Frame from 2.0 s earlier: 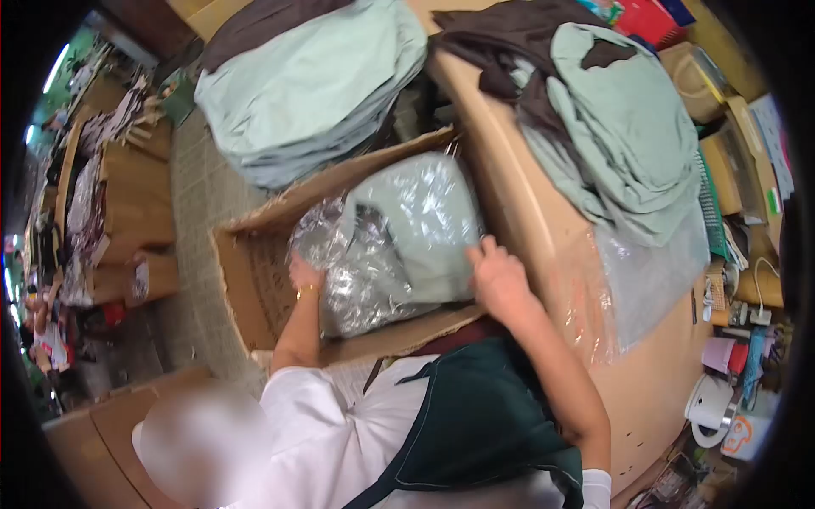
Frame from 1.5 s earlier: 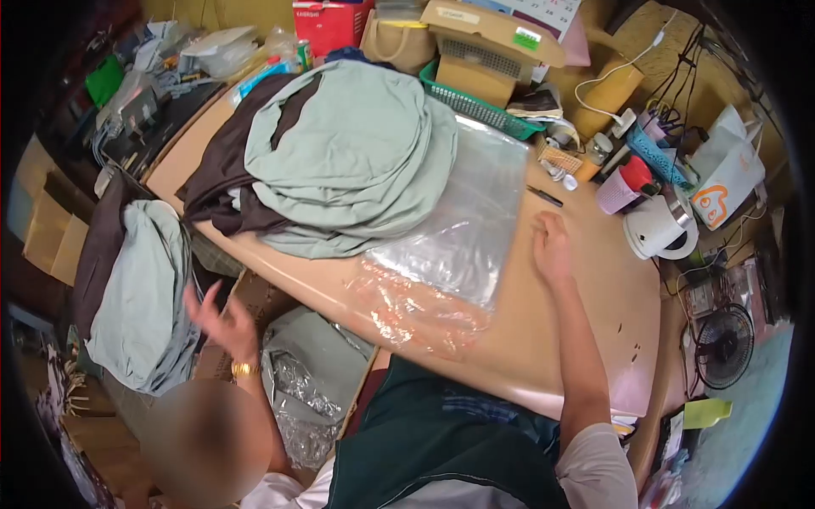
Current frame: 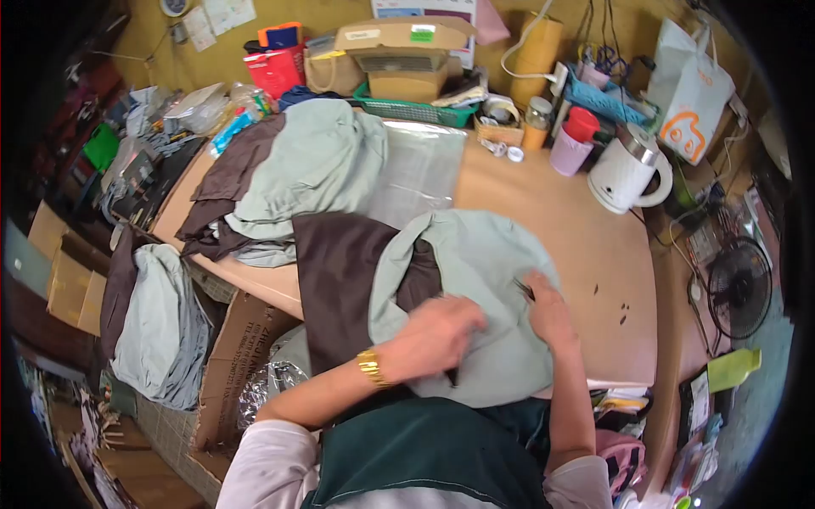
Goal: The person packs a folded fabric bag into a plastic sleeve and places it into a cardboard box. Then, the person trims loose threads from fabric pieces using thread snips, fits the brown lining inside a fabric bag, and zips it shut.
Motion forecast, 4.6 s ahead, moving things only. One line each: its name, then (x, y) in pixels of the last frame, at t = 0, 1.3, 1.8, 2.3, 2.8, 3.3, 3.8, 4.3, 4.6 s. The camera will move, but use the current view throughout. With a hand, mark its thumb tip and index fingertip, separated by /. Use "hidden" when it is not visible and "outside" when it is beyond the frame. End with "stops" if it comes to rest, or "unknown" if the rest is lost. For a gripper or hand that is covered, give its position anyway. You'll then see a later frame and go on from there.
black thread snips: (526, 291) (574, 280) (581, 272) (454, 288) (565, 306) (598, 405) (558, 288) (603, 308) (655, 308)
green fabric bag with brown lining: (427, 299) (479, 301) (488, 283) (511, 285) (511, 284) (514, 292) (502, 290) (515, 304) (502, 286)
left hand: (456, 327)/(469, 318) (499, 291)/(506, 271) (426, 285)/(421, 300) (425, 298)/(430, 271) (445, 282)/(441, 239) (545, 277)/(536, 283) (483, 291)/(481, 281) (477, 294)/(465, 246) (504, 274)/(492, 229)
right hand: (538, 288)/(531, 273) (568, 279)/(569, 278) (582, 278)/(587, 272) (459, 297)/(465, 282) (556, 311)/(561, 298) (580, 410)/(581, 408) (561, 292)/(570, 286) (589, 307)/(591, 314) (655, 289)/(631, 304)

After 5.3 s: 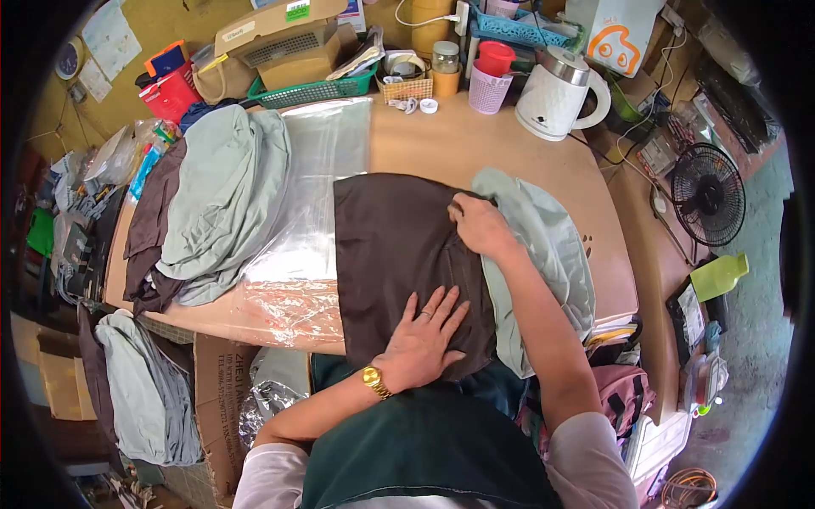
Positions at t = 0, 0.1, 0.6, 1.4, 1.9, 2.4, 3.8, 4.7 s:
black thread snips: (456, 207) (470, 198) (469, 206) hidden hidden hidden (486, 189) (454, 252)
green fabric bag with brown lining: (458, 274) (460, 271) (455, 267) (451, 260) (450, 262) (447, 261) (481, 285) (480, 297)
left hand: (465, 348)/(464, 302) (460, 331)/(459, 291) (439, 239)/(436, 223) (424, 240)/(409, 206) (419, 232)/(413, 227) (359, 209)/(378, 224) (427, 210)/(416, 185) (371, 214)/(383, 221)
right hand: (453, 208)/(459, 213) (458, 200)/(460, 210) (458, 200)/(458, 215) (457, 205)/(453, 200) (447, 216)/(448, 208) (445, 229)/(449, 206) (458, 187)/(459, 168) (429, 250)/(443, 237)

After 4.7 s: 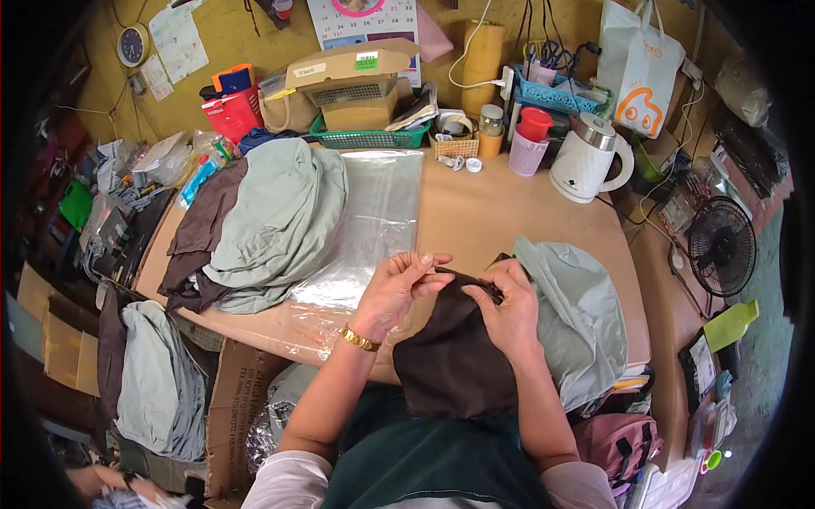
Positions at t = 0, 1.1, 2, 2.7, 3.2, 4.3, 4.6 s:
black thread snips: (492, 291) (471, 298) hidden (486, 255) (483, 280) (494, 227) (481, 228)
green fabric bag with brown lining: (509, 331) (502, 326) (534, 284) (535, 280) (528, 290) (536, 284) (537, 286)
left hand: (426, 254)/(435, 262) (391, 238)/(401, 248) (396, 288)/(397, 302) (425, 254)/(425, 267) (385, 239)/(394, 241) (442, 259)/(441, 267) (431, 255)/(433, 257)
right hand: (472, 288)/(484, 279) (458, 298)/(475, 272) (508, 232)/(513, 223) (478, 254)/(485, 248) (473, 280)/(482, 265) (482, 217)/(490, 221) (470, 228)/(476, 219)

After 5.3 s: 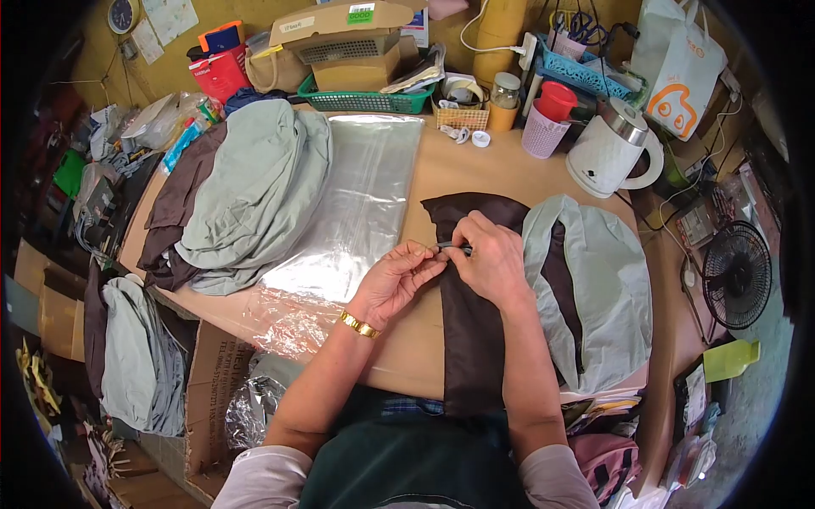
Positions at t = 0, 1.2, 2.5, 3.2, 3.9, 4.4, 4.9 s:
black thread snips: (455, 247) (494, 218) (494, 223) (472, 233) (508, 213) (528, 202) (528, 206)
left hand: (419, 249)/(423, 252) (435, 239)/(428, 240) (423, 249)/(430, 253) (427, 245)/(436, 254) (437, 258)/(410, 231) (434, 265)/(436, 270) (446, 272)/(443, 289)
right hand: (452, 252)/(462, 237) (482, 216)/(495, 213) (478, 220)/(490, 205) (459, 245)/(470, 230) (477, 212)/(492, 209) (520, 191)/(523, 202) (522, 191)/(525, 203)

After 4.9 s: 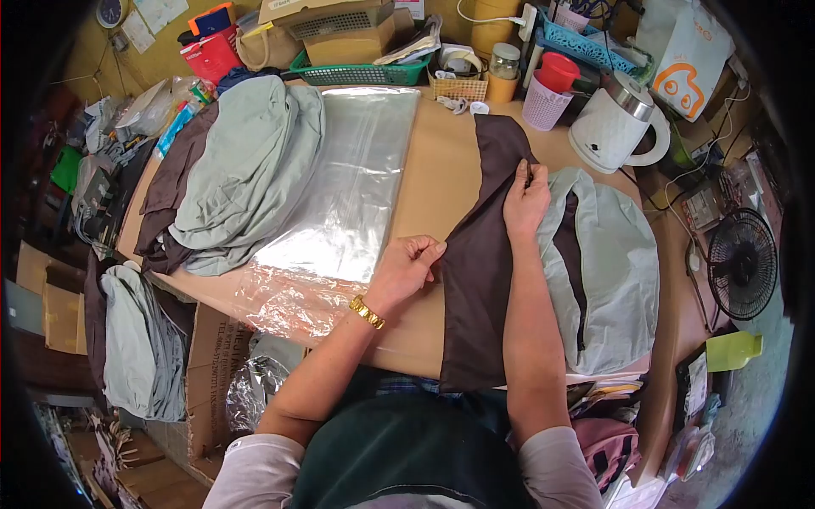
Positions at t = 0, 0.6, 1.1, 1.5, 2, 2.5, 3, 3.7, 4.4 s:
black thread snips: (528, 177) (532, 176) (530, 176) (504, 198) (455, 239) (446, 247) (471, 227) (487, 235) (515, 233)
green fabric bag with brown lining: (542, 261) (544, 262) (544, 263) (542, 267) (534, 268) (531, 274) (531, 275) (534, 279) (545, 270)
left hand: (442, 245)/(439, 263) (459, 247)/(452, 249) (444, 242)/(446, 249) (436, 245)/(442, 249) (431, 237)/(438, 244) (434, 240)/(438, 250) (433, 241)/(435, 250) (428, 245)/(428, 257) (432, 277)/(419, 291)
right hand: (522, 162)/(525, 174) (526, 161)/(528, 175) (522, 161)/(526, 172) (500, 169)/(517, 166) (466, 247)/(469, 231) (466, 250)/(460, 238) (468, 234)/(481, 217) (470, 242)/(484, 227) (507, 231)/(521, 224)

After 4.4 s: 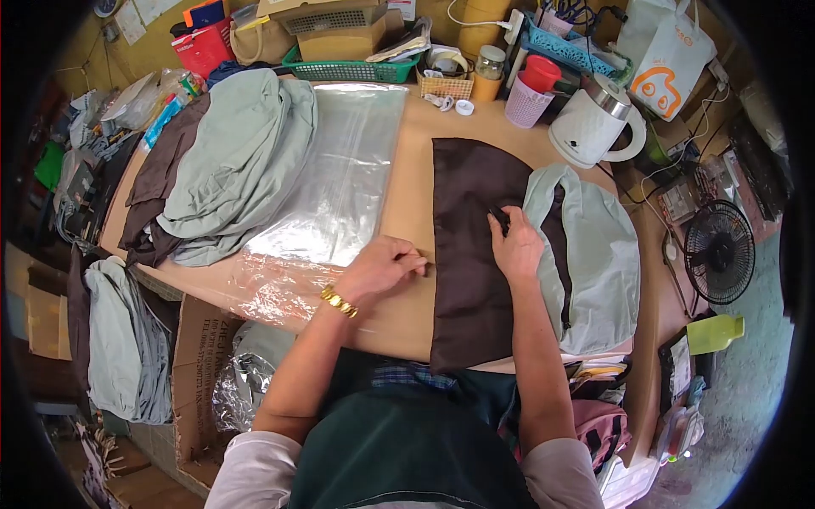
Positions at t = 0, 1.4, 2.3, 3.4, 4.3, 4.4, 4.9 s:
black thread snips: (500, 220) (507, 229) (519, 230) (512, 229) (493, 226) (489, 230) (456, 228)
left hand: (425, 260)/(412, 274) (441, 259)/(437, 262) (417, 223)/(426, 228) (459, 230)/(454, 246) (390, 226)/(399, 236) (366, 218)/(380, 232) (406, 245)/(402, 229)
right hand: (493, 218)/(506, 212) (493, 221)/(504, 220) (506, 215)/(511, 221) (498, 217)/(506, 220) (473, 229)/(491, 216) (472, 237)/(489, 222) (450, 229)/(457, 223)

